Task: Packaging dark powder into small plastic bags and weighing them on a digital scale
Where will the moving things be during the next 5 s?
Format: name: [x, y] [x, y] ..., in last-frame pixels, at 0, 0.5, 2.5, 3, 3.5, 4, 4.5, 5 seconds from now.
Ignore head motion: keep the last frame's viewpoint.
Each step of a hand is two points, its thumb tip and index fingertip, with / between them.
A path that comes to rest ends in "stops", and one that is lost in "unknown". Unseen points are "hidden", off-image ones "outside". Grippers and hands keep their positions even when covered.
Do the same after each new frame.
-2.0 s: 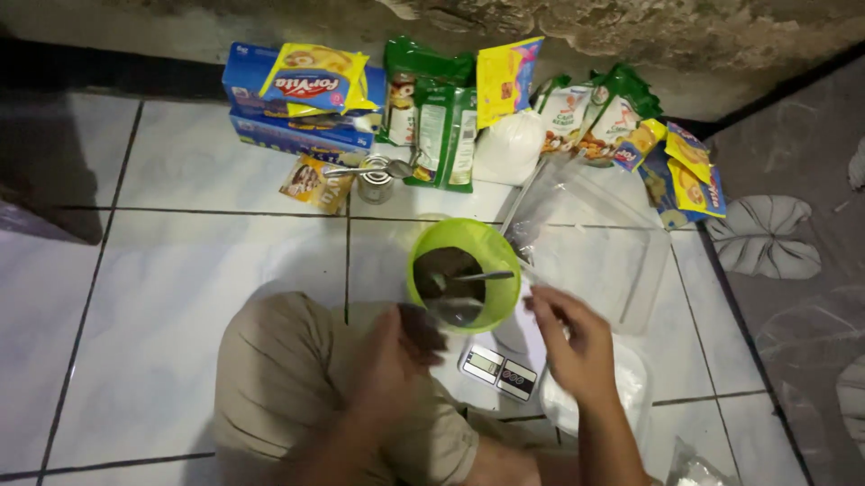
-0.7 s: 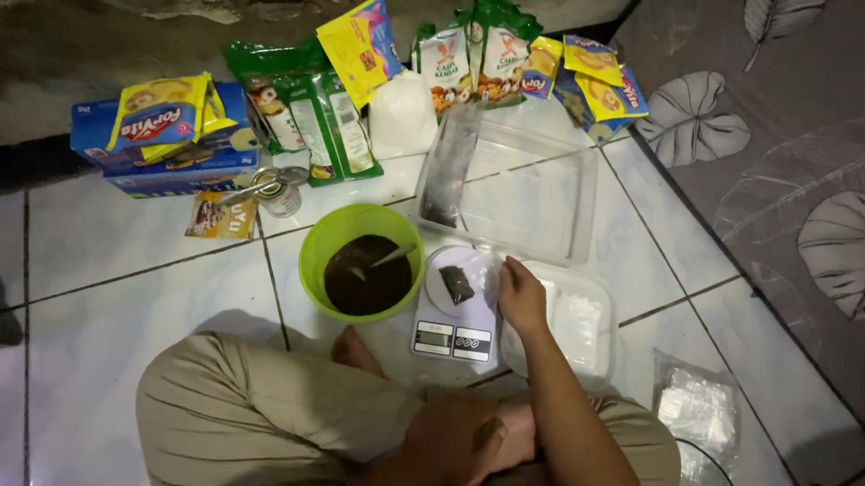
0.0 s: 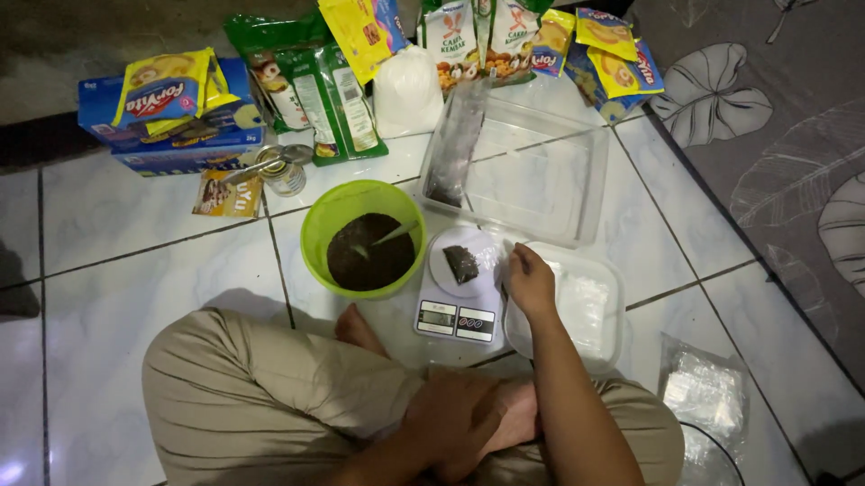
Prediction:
small clear plastic bag for dark powder: hidden hidden hidden hidden hidden [558, 312] [475, 337] [472, 325]
right hand: [515, 257]/[517, 246] [511, 262]/[513, 250] [522, 105]/[528, 84] [574, 127]/[584, 115] [541, 298]/[563, 288] [574, 296]/[572, 294] [499, 337]/[498, 317] [498, 321]/[500, 305]

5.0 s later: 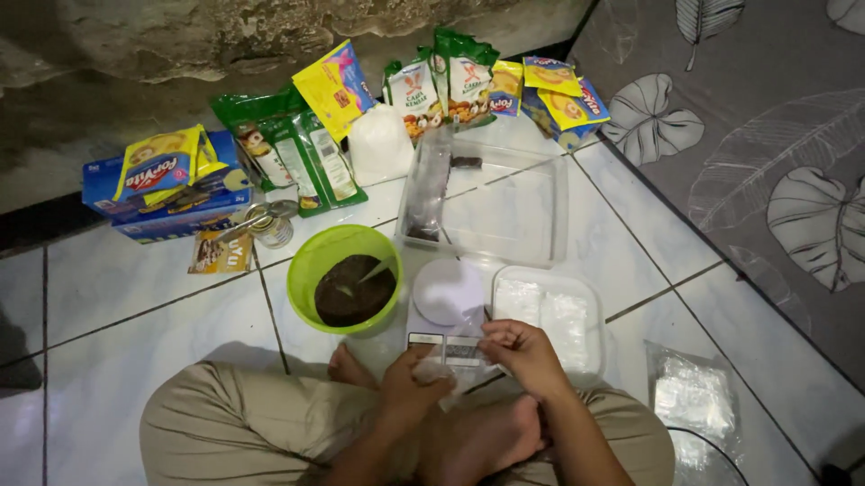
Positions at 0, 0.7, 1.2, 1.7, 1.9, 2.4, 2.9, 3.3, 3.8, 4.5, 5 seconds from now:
small clear plastic bag for dark powder: [457, 354] [454, 368] [454, 371] [454, 380] [458, 388] [460, 375] [466, 382] [438, 356] [260, 328] [281, 318] [281, 321]
metal spoon: [369, 275] [369, 275] [369, 275] [369, 275] [369, 275] [369, 275] [369, 275] [369, 275] [358, 280] [361, 288] [363, 294]
left hand: [452, 376]/[439, 355] [449, 367]/[436, 351] [450, 371]/[438, 344] [451, 373]/[438, 346] [459, 388]/[452, 350] [454, 369]/[448, 358] [455, 374]/[461, 372] [423, 364]/[422, 359] [248, 339]/[255, 338] [271, 331]/[260, 332] [275, 326]/[272, 320]
right hand: [481, 346]/[481, 332] [474, 360]/[472, 357] [472, 362]/[472, 358] [471, 362]/[471, 359] [470, 375]/[463, 373] [471, 359]/[460, 372] [478, 348]/[466, 380] [523, 321]/[490, 325] [364, 287]/[361, 282] [377, 303]/[389, 300] [367, 284]/[374, 284]

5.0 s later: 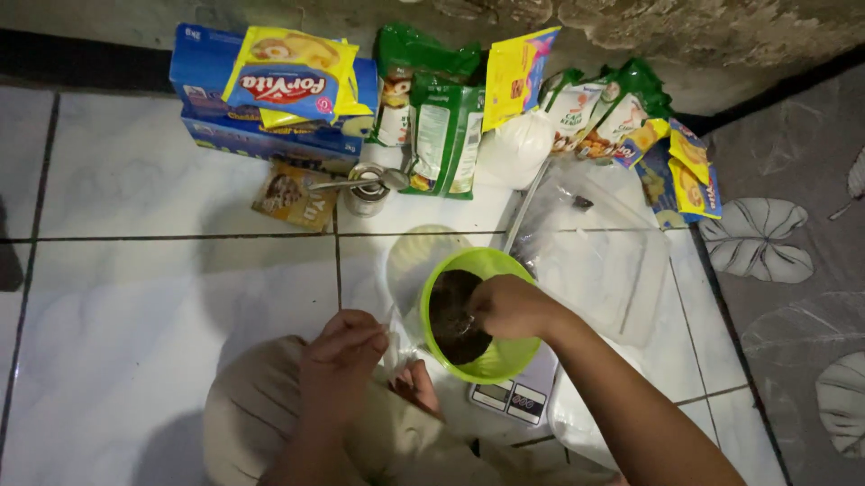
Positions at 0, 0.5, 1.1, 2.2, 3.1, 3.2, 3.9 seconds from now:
small clear plastic bag for dark powder: [395, 337] [454, 326] [477, 316] [459, 315] [459, 321] [462, 320] [463, 312]
metal spoon: [468, 323] [526, 305] [530, 312] hidden [493, 303] [505, 305] hidden
left hand: [384, 340]/[385, 334] [438, 335]/[442, 328] [470, 326]/[476, 310] [435, 329]/[444, 316] [443, 330]/[445, 319] [443, 329]/[446, 318] [455, 327]/[456, 313]
right hand: [490, 322]/[497, 324] [553, 310]/[533, 314] [562, 318]/[547, 321] [500, 302]/[494, 299] [513, 308]/[508, 312] [526, 308]/[518, 310] [522, 318]/[524, 319]

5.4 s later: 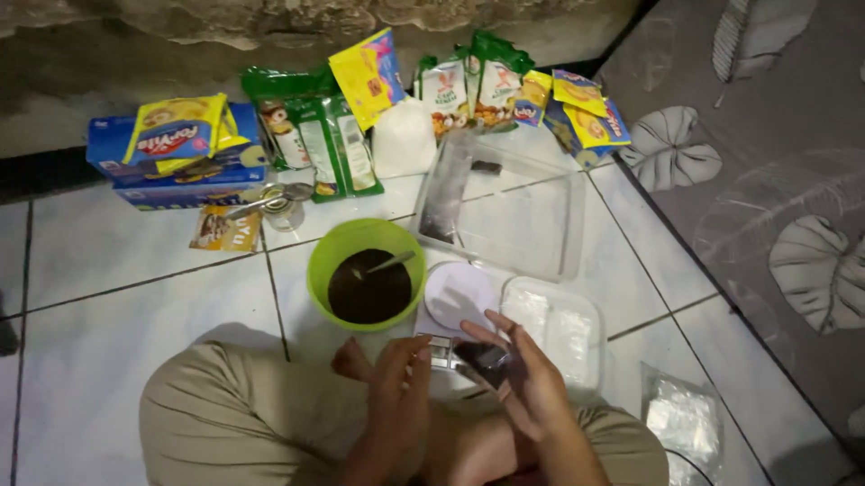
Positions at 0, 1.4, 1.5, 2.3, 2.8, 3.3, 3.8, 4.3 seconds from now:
small clear plastic bag for dark powder: [480, 358] [502, 316] [472, 301] [466, 297] [466, 297] [467, 297] [485, 324] [425, 313]
left hand: [425, 351]/[434, 338] [491, 447]/[484, 421] [493, 452]/[483, 421] [493, 440]/[481, 424] [493, 441]/[481, 427] [492, 442]/[484, 421] [464, 380]/[450, 344] [425, 331]/[436, 324]
right hand: [519, 326]/[488, 314] [516, 302]/[503, 306] [499, 291]/[489, 287] [509, 288]/[512, 281] [508, 294]/[509, 286] [496, 299]/[498, 297] [503, 300]/[502, 304] [416, 279]/[400, 275]

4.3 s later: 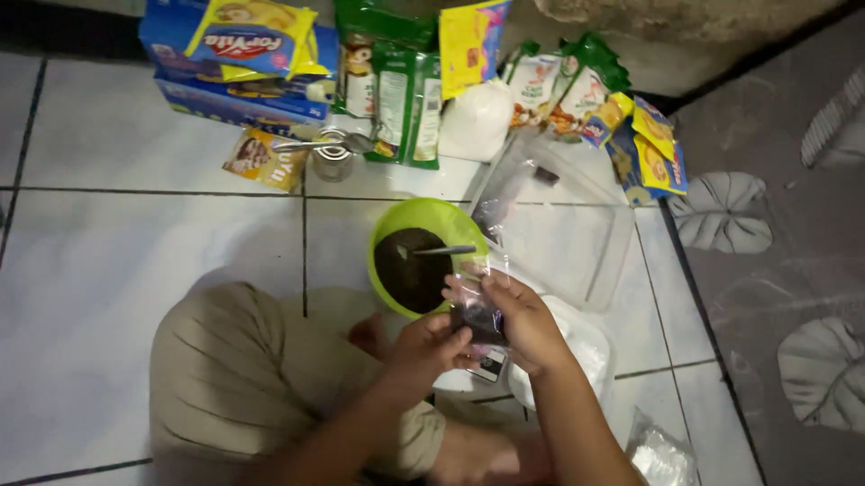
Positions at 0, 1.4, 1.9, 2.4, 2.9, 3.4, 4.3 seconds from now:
left hand: [471, 332]/[479, 326] [467, 325]/[478, 331] [468, 326]/[478, 331] [468, 327]/[478, 335] [466, 326]/[478, 333] [464, 326]/[475, 331] [457, 312]/[465, 298]
right hand: [486, 280]/[463, 268] [477, 281]/[461, 267] [470, 281]/[460, 264] [470, 281]/[458, 264] [472, 282]/[458, 265] [479, 279]/[467, 262] [502, 306]/[490, 301]

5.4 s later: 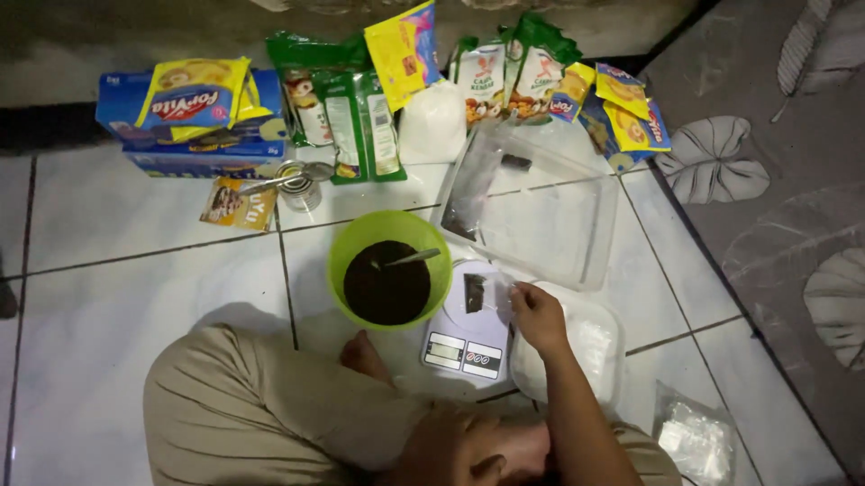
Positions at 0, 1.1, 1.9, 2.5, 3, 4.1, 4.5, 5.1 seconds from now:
small clear plastic bag for dark powder: [478, 293] [483, 288] [494, 292] [438, 345] [353, 320] [316, 307] stops
left hand: [500, 463]/[498, 417] [522, 466]/[501, 440] [507, 464]/[488, 445] [405, 345]/[435, 334] [328, 301]/[342, 300] [275, 292]/[300, 295] stops
right hand: [514, 288]/[510, 286] [539, 294]/[530, 295] [522, 298]/[516, 295] [478, 333]/[476, 333] [394, 316]/[403, 295] [412, 273]/[410, 275] [413, 269]/[421, 269] [403, 277]/[408, 275]

